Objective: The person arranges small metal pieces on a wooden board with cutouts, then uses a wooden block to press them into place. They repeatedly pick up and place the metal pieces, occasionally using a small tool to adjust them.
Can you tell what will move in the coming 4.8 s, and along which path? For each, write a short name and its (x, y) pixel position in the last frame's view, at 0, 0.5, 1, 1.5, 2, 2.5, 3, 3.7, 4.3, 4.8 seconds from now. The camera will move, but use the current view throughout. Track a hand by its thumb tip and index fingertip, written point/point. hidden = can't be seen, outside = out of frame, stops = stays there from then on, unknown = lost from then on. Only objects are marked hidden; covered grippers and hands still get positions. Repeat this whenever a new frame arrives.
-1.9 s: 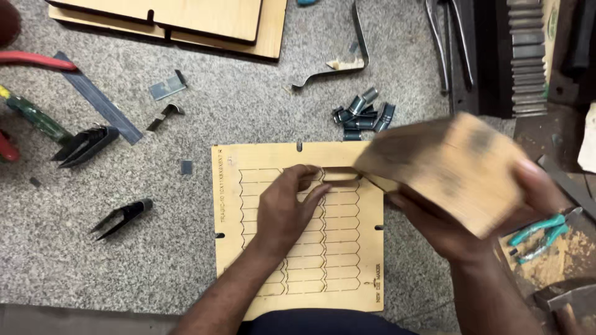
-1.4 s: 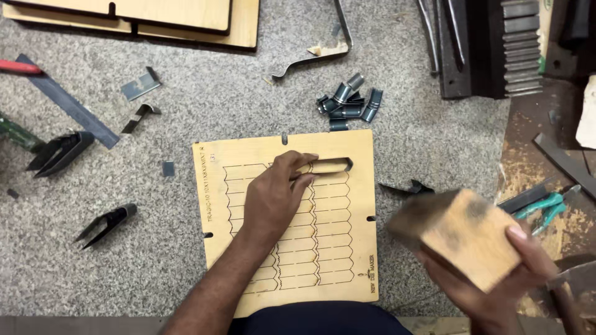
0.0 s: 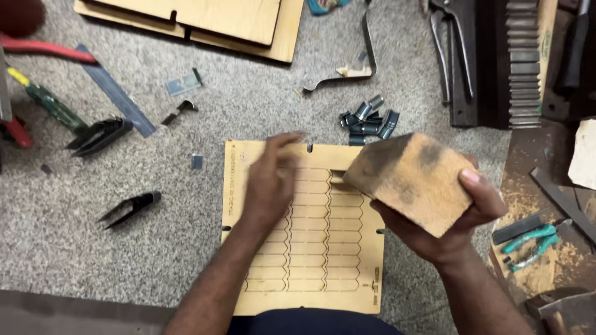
wooden block: (412, 181) (415, 163) (401, 160) (411, 139) (439, 150) (414, 160) (424, 171) (499, 210) (370, 194) (355, 173)
left hand: (301, 158)/(296, 134) (285, 133)/(280, 117) (287, 133)/(280, 113) (288, 132)/(282, 113) (286, 132)/(280, 114) (288, 132)/(280, 115) (284, 129)/(280, 112) (288, 129)/(281, 110) (289, 124)/(283, 107) (289, 121)/(284, 103)
right hand: (369, 189)/(463, 177) (382, 195)/(476, 165) (368, 196)/(446, 161) (370, 171)/(455, 133) (367, 188)/(446, 159) (385, 202)/(462, 173) (376, 205)/(449, 168) (385, 204)/(467, 179) (344, 212)/(395, 191) (334, 197)/(382, 154)

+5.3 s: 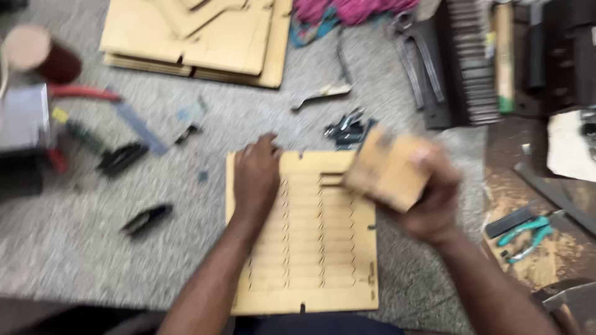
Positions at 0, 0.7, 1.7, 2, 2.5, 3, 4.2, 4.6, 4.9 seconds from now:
wooden block: (386, 169) (445, 156) (349, 174) (463, 132) (350, 182) (375, 165) (358, 185) (330, 200) (437, 97)
left hand: (279, 151)/(274, 136) (277, 159)/(271, 144) (279, 158)/(271, 144) (278, 157)/(269, 143) (272, 151)/(263, 139) (273, 155)/(263, 142) (274, 160)/(264, 148) (271, 158)/(260, 148) (268, 164)/(257, 153)
right hand: (371, 204)/(417, 161) (350, 231)/(385, 183) (337, 201)/(371, 156) (356, 224)/(395, 175) (334, 211)/(365, 164) (328, 194)/(352, 152) (335, 196)/(353, 172) (335, 215)/(353, 169) (405, 118)/(426, 109)

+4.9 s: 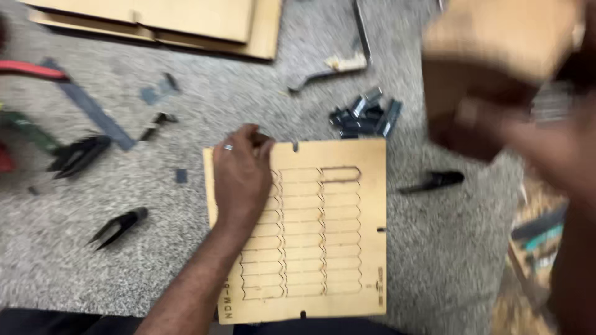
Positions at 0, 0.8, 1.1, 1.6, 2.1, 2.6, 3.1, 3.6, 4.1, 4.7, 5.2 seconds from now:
wooden block: (494, 70) (444, 85) stops
plywood die board with rows of slots: (298, 231) (306, 208) (308, 209) (305, 212) (303, 212) (300, 203) (316, 213) (383, 302) stops
bunch of dark bent steel strips: (435, 181) (435, 181) (444, 196) (456, 187) (456, 187) (456, 187) (456, 187) (456, 187) (418, 245) outside (427, 333)
left hand: (268, 145)/(254, 132) (267, 157)/(251, 143) (268, 161)/(252, 147) (267, 167)/(253, 155) (273, 161)/(258, 146) (272, 161)/(256, 145) (275, 164)/(261, 149) (315, 219)/(314, 210) (392, 243)/(401, 230) outside outside/(391, 331)
right hand: (446, 99)/(476, 86) (462, 194)/(476, 144) (442, 225)/(439, 185) (450, 215)/(463, 179) (384, 166)/(390, 140) (372, 161)/(375, 142) (398, 245)/(399, 229) (460, 263)/(468, 249) (429, 256)/(430, 229) (435, 333)/(432, 308) (420, 315)/(425, 284)

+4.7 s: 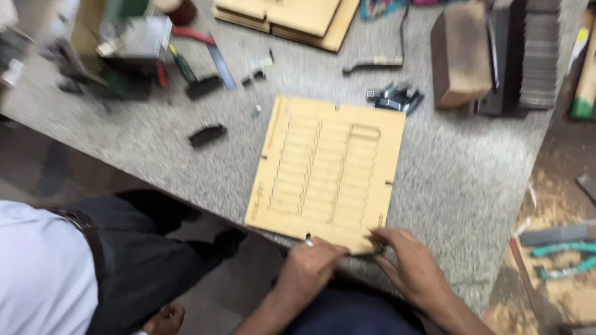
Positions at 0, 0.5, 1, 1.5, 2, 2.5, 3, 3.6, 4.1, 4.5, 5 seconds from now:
plywood die board with rows of slots: (326, 172) (326, 172) (326, 172) (326, 172) (326, 172) (326, 172) (326, 172) (326, 172) (305, 163) (304, 167) (305, 169)
bunch of dark bent steel strips: (369, 248) (358, 228) (461, 179) (434, 141) stops
hooked blue steel strip: hidden (343, 232) (312, 180) (302, 188) (327, 181) (340, 180) (342, 170) stops
thin rusty file with white loop: (524, 276) (524, 276) (524, 276) (524, 276) (530, 291) (490, 251) (435, 218) (420, 207) (370, 208) (339, 203) (336, 202)
left hand: (342, 258)/(343, 247) (332, 234)/(331, 225) (297, 189)/(296, 181) (287, 191)/(292, 183) (310, 187)/(314, 181) (320, 182)/(327, 175) (321, 176)/(329, 167) (324, 177)/(330, 168) (321, 180)/(331, 170) stops
right hand: (377, 258)/(375, 229) (368, 242)/(376, 214) (442, 186)/(459, 166) (500, 285)/(513, 279) (520, 313)/(526, 313) (494, 291)/(503, 287) (450, 236)/(450, 229) (421, 220)/(431, 206) (371, 237)/(385, 212) (332, 223)/(346, 200) (334, 215)/(344, 195)

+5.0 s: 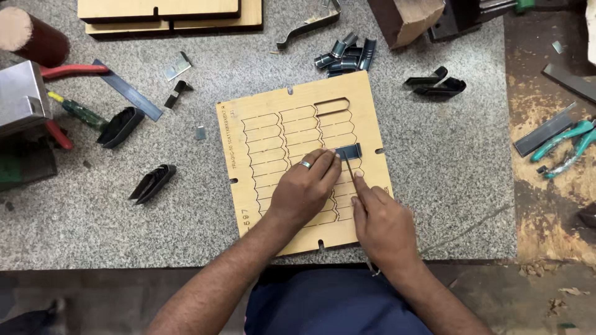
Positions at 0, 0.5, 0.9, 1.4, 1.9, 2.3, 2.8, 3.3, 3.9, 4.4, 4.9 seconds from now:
hooked blue steel strip: (346, 152) (347, 147) (346, 146) (346, 145) (346, 147) (343, 149) (339, 154) (290, 174) (291, 152) stops
hooked blue steel strip: hidden hidden hidden hidden hidden hidden hidden hidden (353, 160) (348, 147) (350, 155)
thin rusty file with white loop: (356, 186) (351, 182) (348, 176) (347, 175) (348, 179) (361, 198) (460, 172) stops
left hand: (328, 171)/(335, 156) (329, 167)/(335, 151) (328, 162)/(333, 149) (328, 160)/(333, 146) (330, 156)/(334, 144) (328, 163)/(334, 153) (333, 164)/(328, 150) (280, 177)/(272, 170) (338, 171)/(342, 158) (334, 161)/(339, 149) (335, 161)/(340, 151)
right hand: (354, 200)/(357, 174) (347, 194)/(348, 167) (347, 191)/(346, 162) (349, 193)/(347, 165) (348, 191)/(346, 161) (366, 221)/(360, 192) (473, 150)/(477, 138) (457, 108)/(474, 85) (363, 165)/(366, 141) (379, 148)/(376, 134) (367, 154)/(361, 139)

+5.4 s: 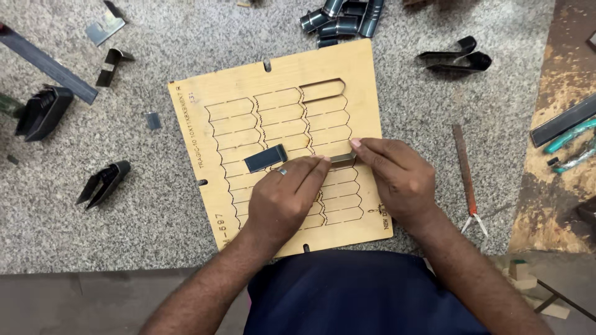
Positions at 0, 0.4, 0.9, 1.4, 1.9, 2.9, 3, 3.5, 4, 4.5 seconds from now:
thin rusty file with white loop: (465, 169) (465, 169) (464, 161) (476, 169) (351, 212) (339, 190) (338, 190) (343, 195) (339, 192) (340, 199)
left hand: (317, 172)/(321, 159) (318, 177)/(323, 163) (319, 182)/(327, 167) (317, 184)/(323, 170) (316, 184)/(326, 164) (316, 179)/(324, 162) stops
right hand: (365, 154)/(353, 140) (368, 176)/(360, 158) (459, 170)/(475, 162) (475, 167)/(483, 167) (345, 234)/(352, 195) (340, 208)/(340, 172) (340, 208)/(340, 171) (343, 214)/(344, 180) (340, 214)/(340, 178) (338, 215)/(339, 175)

